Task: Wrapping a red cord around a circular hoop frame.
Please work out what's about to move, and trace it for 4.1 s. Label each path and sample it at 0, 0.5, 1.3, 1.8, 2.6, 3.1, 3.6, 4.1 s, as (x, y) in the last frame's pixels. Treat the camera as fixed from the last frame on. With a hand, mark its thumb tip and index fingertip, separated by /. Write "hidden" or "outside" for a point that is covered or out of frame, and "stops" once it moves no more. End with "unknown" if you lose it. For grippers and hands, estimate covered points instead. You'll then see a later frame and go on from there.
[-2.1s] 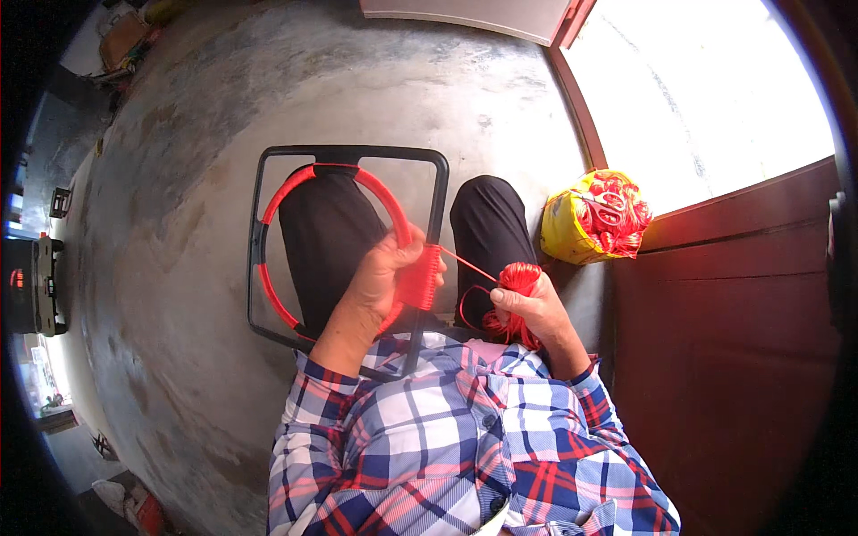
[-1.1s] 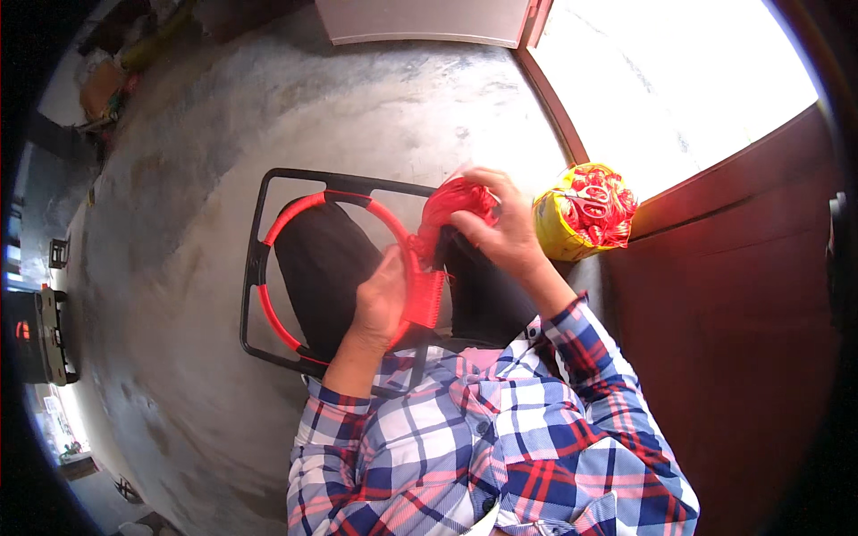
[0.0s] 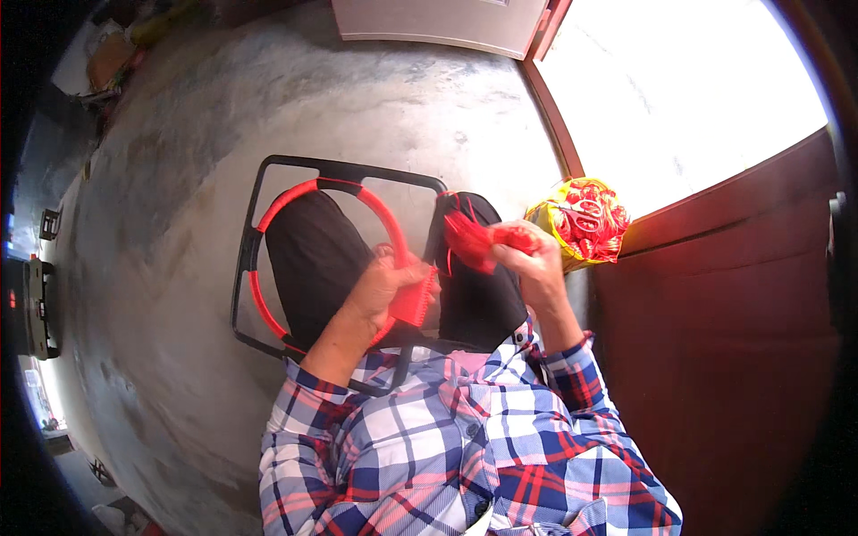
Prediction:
black square frame with red-wrapped hoop: (331, 268) (320, 275) (316, 280) (328, 271) (321, 268) (312, 276) (316, 274) (324, 271)
bundle of red cord: (485, 241) (582, 262) (601, 256) (465, 317) (479, 309) (574, 325) (515, 253) (422, 229)
left hand: (426, 267)/(425, 266) (411, 268)/(409, 269) (405, 261)/(407, 264) (421, 266)/(417, 266) (412, 258)/(410, 258) (394, 250)/(404, 250) (392, 256)/(403, 248) (385, 256)/(395, 217)
right hand: (500, 247)/(498, 237) (598, 239)/(588, 231) (622, 226)/(604, 237) (445, 313)/(439, 288) (491, 286)/(495, 277) (574, 292)/(569, 304) (530, 238)/(511, 221) (448, 194)/(443, 193)

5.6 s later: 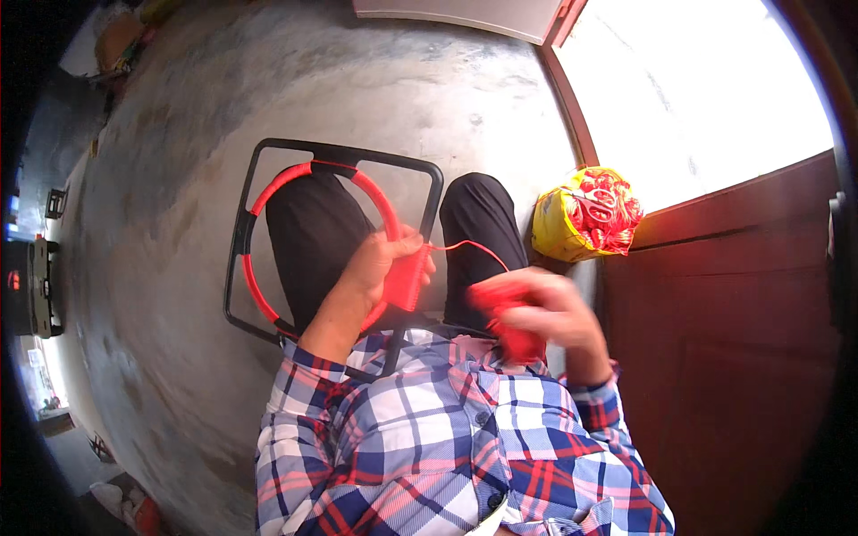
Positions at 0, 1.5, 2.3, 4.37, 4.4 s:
bundle of red cord: (511, 316) (574, 321) (440, 223) (466, 295) (475, 283)
left hand: (417, 235)/(421, 242) (419, 223)/(428, 229) (401, 233)/(399, 187) (422, 241)/(430, 249) (424, 242)/(432, 250)
right hand: (522, 305)/(507, 272) (579, 284)/(569, 293) (445, 190)/(449, 189) (461, 305)/(443, 273) (460, 290)/(447, 250)

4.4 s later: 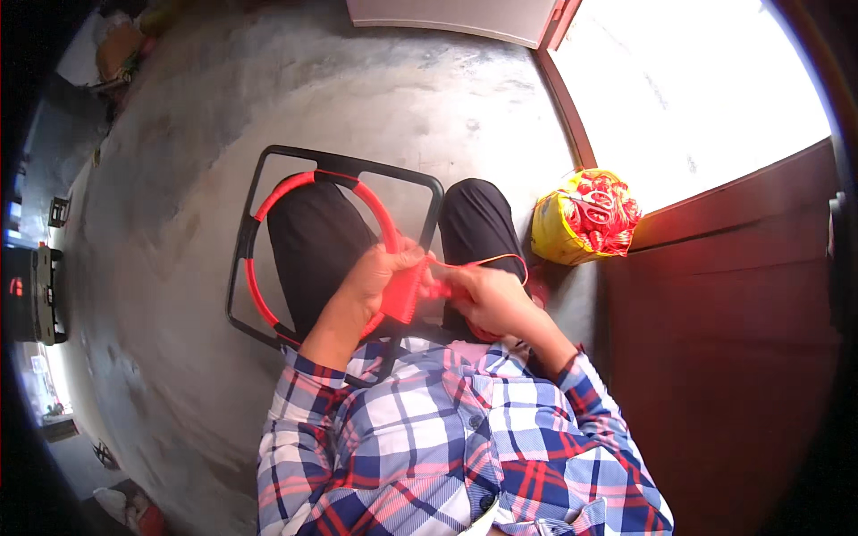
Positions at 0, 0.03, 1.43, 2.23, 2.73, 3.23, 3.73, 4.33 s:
bundle of red cord: (464, 300) (472, 289) (532, 269) (515, 235) (443, 193) (461, 218) (588, 253) (504, 311)
left hand: (420, 247)/(428, 256) (421, 248)/(429, 256) (414, 241)/(422, 247) (412, 242)/(417, 232) (397, 230)/(420, 211) (415, 228)/(430, 236) (431, 244)/(438, 250) (413, 229)/(422, 238)
right hand: (459, 311)/(441, 279) (458, 296)/(444, 256) (526, 257)/(520, 237) (501, 208)/(499, 195) (456, 211)/(463, 172) (488, 232)/(491, 215) (592, 222)/(588, 210) (506, 304)/(499, 292)

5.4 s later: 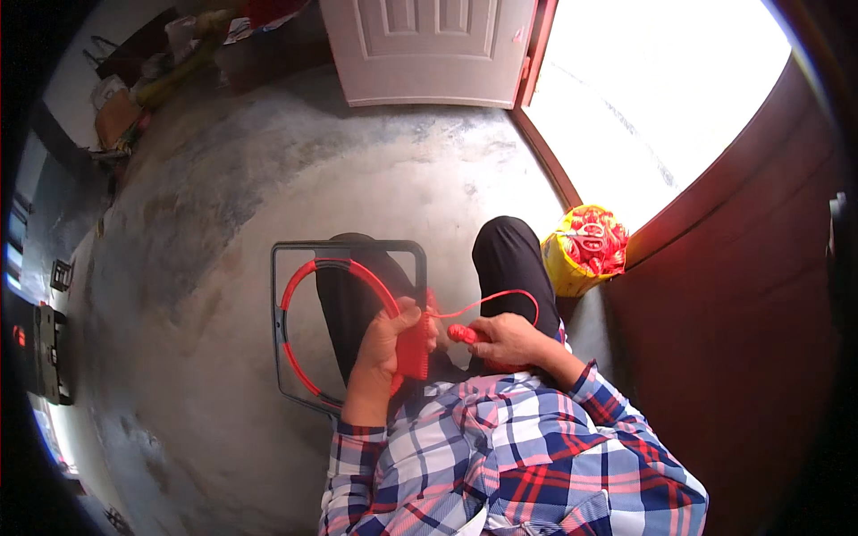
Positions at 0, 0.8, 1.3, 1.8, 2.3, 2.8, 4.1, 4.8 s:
black square frame with red-wrapped hoop: (343, 330) (354, 316) (352, 318) (353, 320) (334, 328) (325, 339) stops
bundle of red cord: (483, 343) (478, 354) (466, 359) (465, 354) (471, 352) (469, 352) (471, 349) (465, 360)
left hand: (414, 306)/(418, 304) (411, 280)/(412, 282) (403, 283)/(409, 283) (406, 286)/(415, 286) (403, 303)/(406, 298) (391, 309)/(394, 306) (387, 311)/(387, 306) (371, 310)/(375, 304)
right hand: (472, 345)/(475, 333) (471, 364)/(480, 351) (466, 370)/(466, 350) (462, 367)/(469, 354) (471, 362)/(470, 346) (466, 362)/(465, 346) (466, 362)/(468, 345) (463, 373)/(461, 355)

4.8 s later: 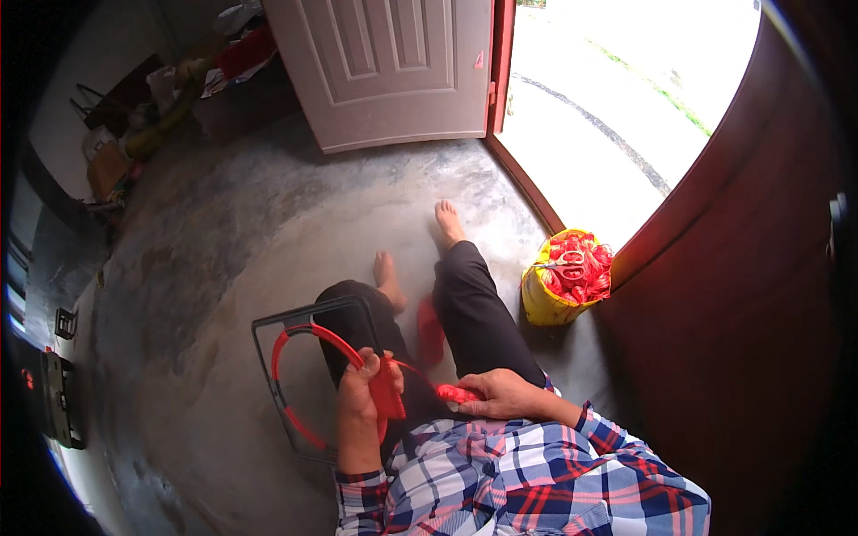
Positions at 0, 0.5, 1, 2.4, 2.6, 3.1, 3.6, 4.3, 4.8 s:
black square frame with red-wrapped hoop: (326, 386) (330, 371) (341, 372) (359, 369) (354, 373) stops
bundle of red cord: (463, 395) (461, 333) (443, 356) (511, 305) (492, 296) (461, 396) (421, 321) (570, 317) (489, 366)
left hand: (368, 356)/(371, 350) (406, 355)/(406, 354) (425, 360)/(434, 358) (426, 340)/(433, 347) (426, 344)/(433, 350) (421, 347)/(426, 353) (430, 351)/(435, 353) (417, 345)/(424, 351) (415, 347)/(423, 350)
right hand: (462, 408)/(458, 391) (456, 309)/(440, 319) (424, 346)/(421, 346) (514, 279)/(502, 275) (496, 272)/(485, 262) (463, 397)/(444, 371) (419, 329)/(408, 294) (581, 285)/(581, 294) (465, 369)/(470, 366)

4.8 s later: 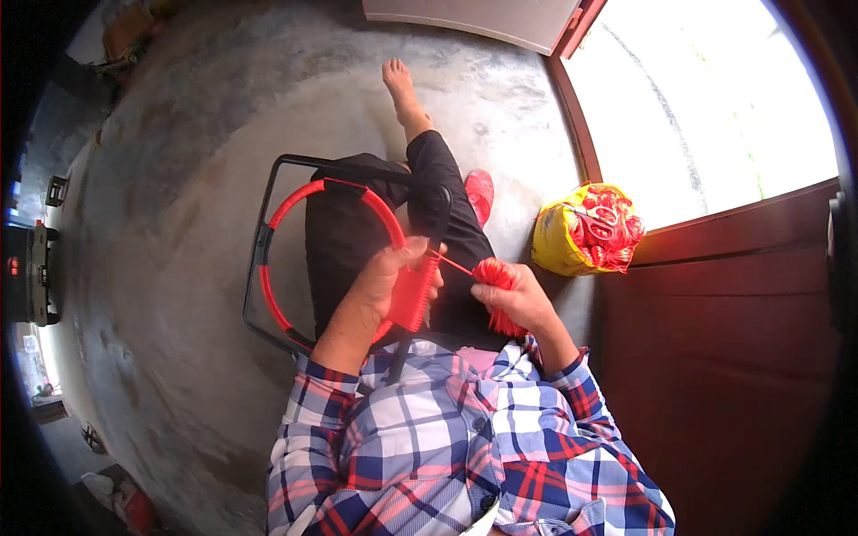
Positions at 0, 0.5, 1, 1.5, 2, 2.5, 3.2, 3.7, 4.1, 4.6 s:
bundle of red cord: (500, 296) (526, 242) (460, 204) (423, 207) (423, 208) (430, 211) (582, 284) (493, 300) (674, 283) (481, 298)
left hand: (424, 248)/(432, 254) (423, 250)/(427, 243) (414, 243)/(428, 219) (412, 237)/(436, 229) (406, 235)/(432, 228) (423, 242)/(444, 234) (435, 253)/(438, 259) (437, 247)/(440, 255) (435, 248)/(434, 255) (439, 254)/(438, 260)
right hand: (473, 291)/(478, 290) (516, 227)/(515, 204) (469, 228)/(486, 202) (464, 242)/(473, 232) (514, 254)/(510, 254) (471, 247)/(469, 225) (590, 256)/(575, 244) (478, 293)/(480, 283) (698, 256)/(691, 254) (466, 299)/(460, 253)

